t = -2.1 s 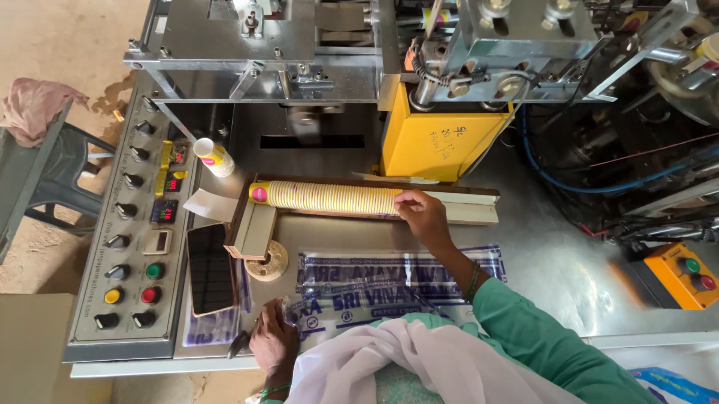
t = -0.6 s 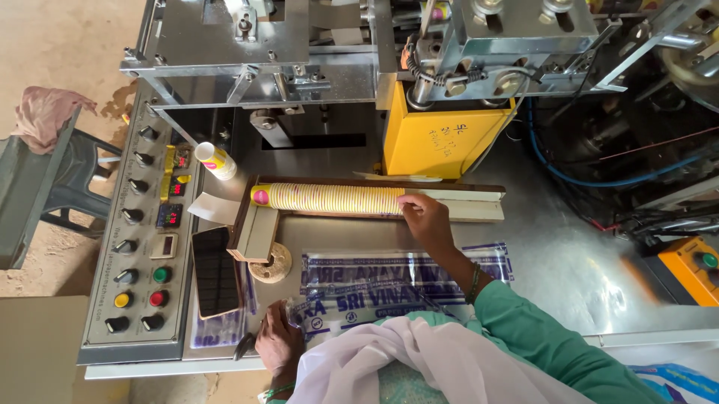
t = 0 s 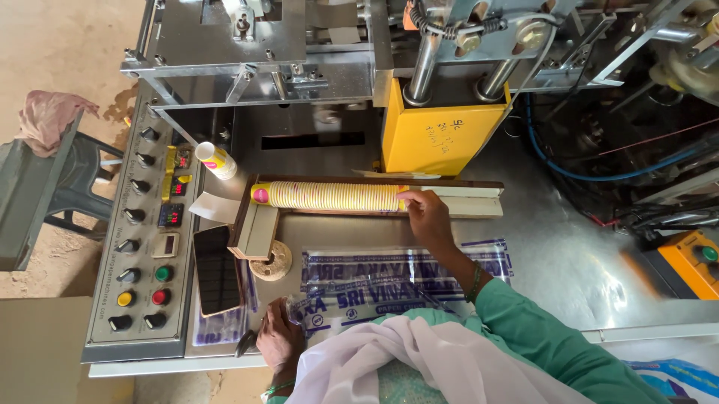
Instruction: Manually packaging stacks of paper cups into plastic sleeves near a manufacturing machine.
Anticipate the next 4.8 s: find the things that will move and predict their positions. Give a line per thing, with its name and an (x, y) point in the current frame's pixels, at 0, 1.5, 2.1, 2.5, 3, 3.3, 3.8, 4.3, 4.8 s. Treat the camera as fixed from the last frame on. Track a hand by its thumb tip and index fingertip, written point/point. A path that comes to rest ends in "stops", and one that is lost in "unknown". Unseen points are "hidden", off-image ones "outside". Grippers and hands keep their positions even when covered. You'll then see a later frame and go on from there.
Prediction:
long stack of yellow paper cups: (329, 198) (328, 195) (347, 243) (359, 296) (372, 317) (371, 312) (365, 299) (360, 286) (369, 317)
clear plastic sleeve with purple print: (365, 303) (317, 261) (310, 275) (295, 254) (296, 272) (295, 273) (297, 272) (299, 274) (301, 283)
few nested yellow paper cups: hidden (454, 197) (462, 211) stops
left hand: (286, 306)/(282, 300) (274, 208)/(266, 212) (268, 226)/(265, 204) (265, 220)/(277, 187) (267, 238)/(279, 205) (265, 237)/(277, 204) (268, 238)/(281, 205) (265, 237)/(281, 208) (263, 242)/(284, 213)
right hand: (407, 202)/(401, 195) (410, 197)/(408, 189) (442, 263)/(450, 240) (456, 392)/(453, 371) outside/(477, 393) outside/(480, 378) (492, 364)/(468, 325) (486, 312)/(471, 286) (472, 400)/(446, 353)

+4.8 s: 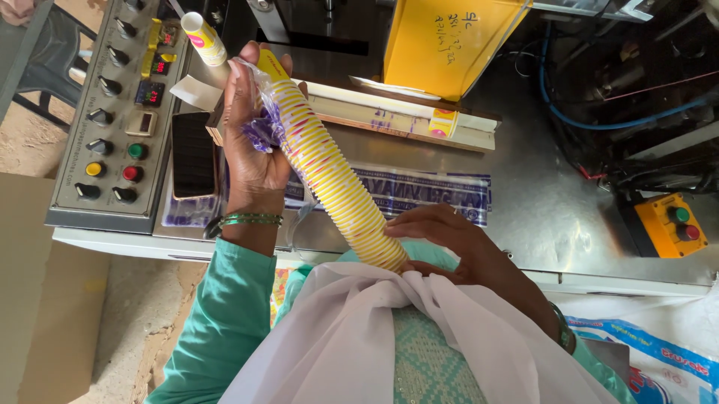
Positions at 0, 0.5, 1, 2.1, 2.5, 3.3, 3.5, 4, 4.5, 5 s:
long stack of yellow paper cups: (326, 171) (325, 173) (323, 177) (323, 180) (321, 179) (315, 185) (318, 187) (328, 190) (339, 194) (377, 171)
clear plastic sleeve with purple print: (264, 129) (261, 134) (255, 138) (260, 146) (256, 150) (252, 167) (256, 172) (263, 183) (274, 191) (301, 134)
left hand: (228, 70)/(254, 52) (224, 73)/(250, 54) (215, 74)/(240, 56) (219, 70)/(251, 49) (215, 70)/(252, 46) (217, 76)/(252, 51) (224, 81)/(258, 54) (231, 86)/(270, 61) (250, 85)/(290, 74) (292, 52)/(294, 25)
right hand: (410, 264)/(394, 221) (398, 268)/(382, 230) (391, 259)/(375, 220) (365, 236)/(356, 192) (361, 232)/(351, 182) (349, 219)/(334, 161) (349, 212)/(333, 154) (347, 205)/(335, 131) (348, 163)/(343, 102) (377, 158)/(383, 31)

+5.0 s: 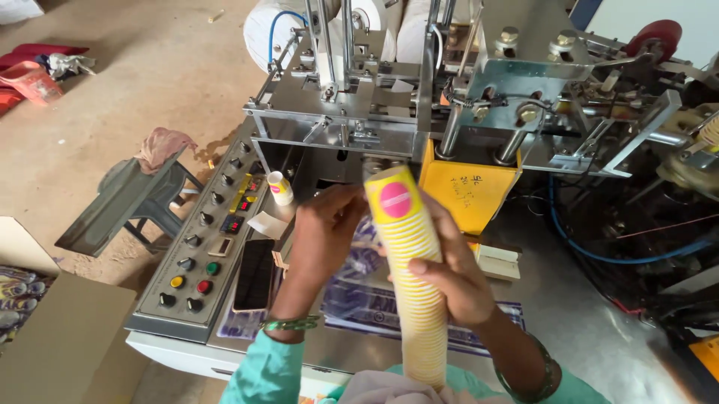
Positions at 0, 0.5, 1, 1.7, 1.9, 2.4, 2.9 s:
long stack of yellow paper cups: (416, 275) (408, 285) (389, 287) (464, 297) (459, 311) (518, 332) (431, 294)
clear plastic sleeve with purple print: (362, 249) (382, 194) (387, 282) (464, 286) (459, 305) (512, 326) (426, 280)
left hand: (362, 200)/(364, 185) (384, 216)/(386, 214) (425, 348)/(433, 330) (454, 315)/(454, 246) (434, 309)/(454, 265) (442, 261)/(456, 250) (430, 257)/(428, 256)
right hand: (416, 264)/(418, 190) (396, 266)/(390, 224) (448, 383)/(439, 331) (483, 290)/(462, 283) (473, 322)/(465, 326) (479, 250)/(469, 246) (453, 263)/(455, 266)

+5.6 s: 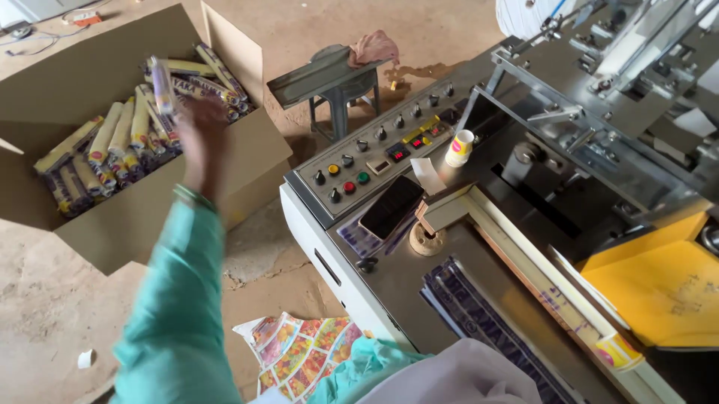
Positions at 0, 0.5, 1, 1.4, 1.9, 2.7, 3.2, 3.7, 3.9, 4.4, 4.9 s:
few nested yellow paper cups: (616, 352) (607, 328) (463, 206) stops
clear plastic sleeve with purple print: (494, 331) (494, 331) (494, 331) (514, 349) (594, 362) outside outside (554, 377) (547, 385) (547, 378) (548, 386)
left hand: (197, 101)/(210, 107) (427, 282)/(430, 273) (445, 285)/(428, 277) (449, 274)/(443, 273) (574, 374)/(583, 323) (488, 311)/(489, 313) (505, 308)/(473, 311) (558, 397)/(532, 368) (556, 365)/(526, 350) (546, 346)/(561, 333) (557, 356)/(570, 352)

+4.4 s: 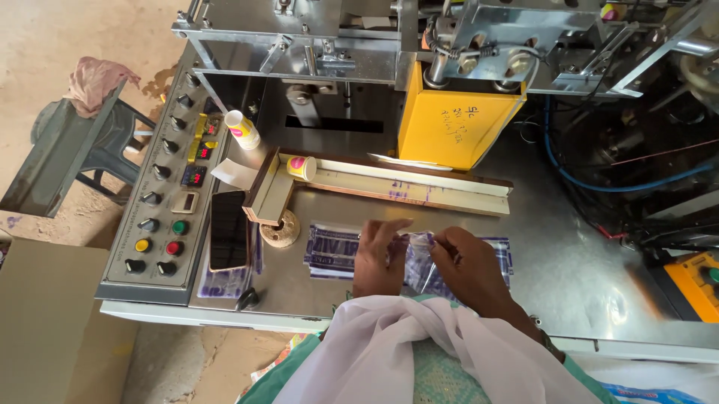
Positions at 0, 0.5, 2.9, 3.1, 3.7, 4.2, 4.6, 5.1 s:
clear plastic sleeve with purple print: (421, 265) (423, 272) (397, 285) (392, 285) (370, 291) (372, 292) (366, 293) (358, 294)
medium stack of yellow paper cups: hidden hidden (643, 136) (470, 192) (339, 176) (328, 177) (321, 176) (321, 176)
left hand: (404, 243)/(405, 226) (415, 245)/(419, 235) (303, 257)/(304, 253) (301, 259)/(301, 254) (303, 258)/(301, 254) (304, 259)/(301, 256) (300, 260)/(299, 256) (296, 260)/(296, 258)
right hand: (435, 249)/(438, 244) (429, 246)/(433, 249) (597, 180)/(618, 158) (446, 197)/(453, 184) (355, 215)/(354, 213) (353, 199)/(366, 185) (368, 215)/(385, 193) (374, 249)/(375, 238)

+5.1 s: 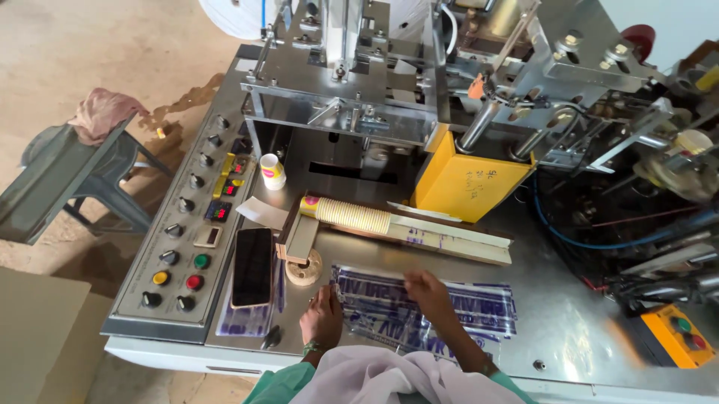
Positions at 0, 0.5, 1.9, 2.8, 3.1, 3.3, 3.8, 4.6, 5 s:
clear plastic sleeve with purple print: (399, 325) (390, 333) (425, 299) (443, 315) (441, 330) (441, 337) (450, 352) (477, 300) (478, 309)
left hand: (334, 292)/(332, 291) (329, 290)/(328, 289) (328, 278)/(331, 284) (319, 269)/(326, 277) (324, 277)/(327, 284) (328, 282)/(331, 292) (336, 285)/(339, 295) (339, 281)/(350, 262) (346, 274)/(350, 283)
right hand: (408, 284)/(406, 274) (426, 348)/(430, 335) (528, 306)/(527, 305) (573, 344)/(578, 341) (553, 359)/(555, 360) (544, 366)/(550, 365) (543, 384)/(549, 385) (608, 298)/(614, 299) (608, 312)/(614, 313)

